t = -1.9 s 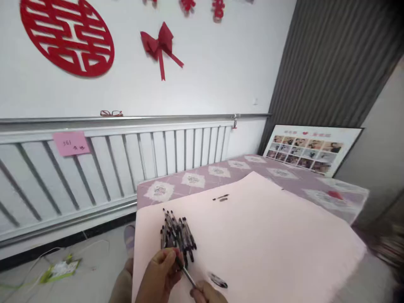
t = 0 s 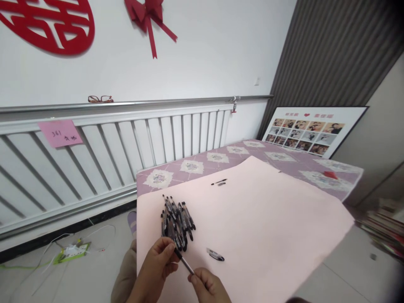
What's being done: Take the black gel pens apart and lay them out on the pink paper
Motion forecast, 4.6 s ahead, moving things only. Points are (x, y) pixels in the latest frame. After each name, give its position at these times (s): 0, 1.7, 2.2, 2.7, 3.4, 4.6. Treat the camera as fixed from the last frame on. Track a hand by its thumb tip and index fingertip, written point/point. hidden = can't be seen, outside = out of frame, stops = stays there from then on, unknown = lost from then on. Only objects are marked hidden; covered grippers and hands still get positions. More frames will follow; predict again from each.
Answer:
black gel pen: (185, 262) (196, 254) (201, 251) (223, 247) (249, 219) (233, 197)
left hand: (174, 244)/(174, 245) (183, 239)/(179, 235) (180, 235)/(176, 233) (207, 231)/(203, 228) (236, 218)/(240, 216) (224, 198)/(225, 200)

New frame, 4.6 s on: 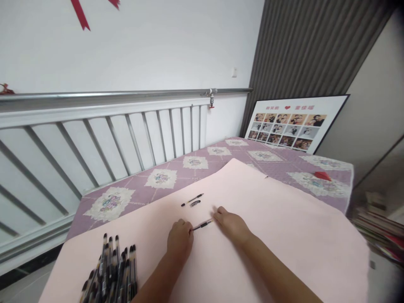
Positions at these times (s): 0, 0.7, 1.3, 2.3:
right hand: (215, 216)/(216, 220) (220, 209)/(220, 211) (221, 211)/(220, 211) (235, 198)/(234, 197)

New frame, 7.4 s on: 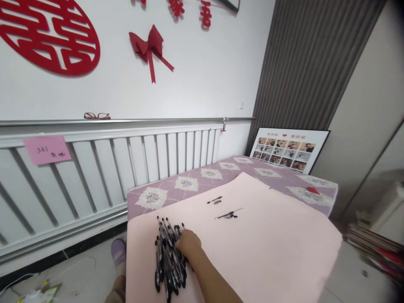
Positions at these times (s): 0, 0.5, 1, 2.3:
black gel pen: (180, 239) (203, 286) (215, 284) (214, 279)
right hand: (178, 238)/(181, 235) (202, 287)/(206, 292) (224, 297)/outside (240, 290)/(236, 285)

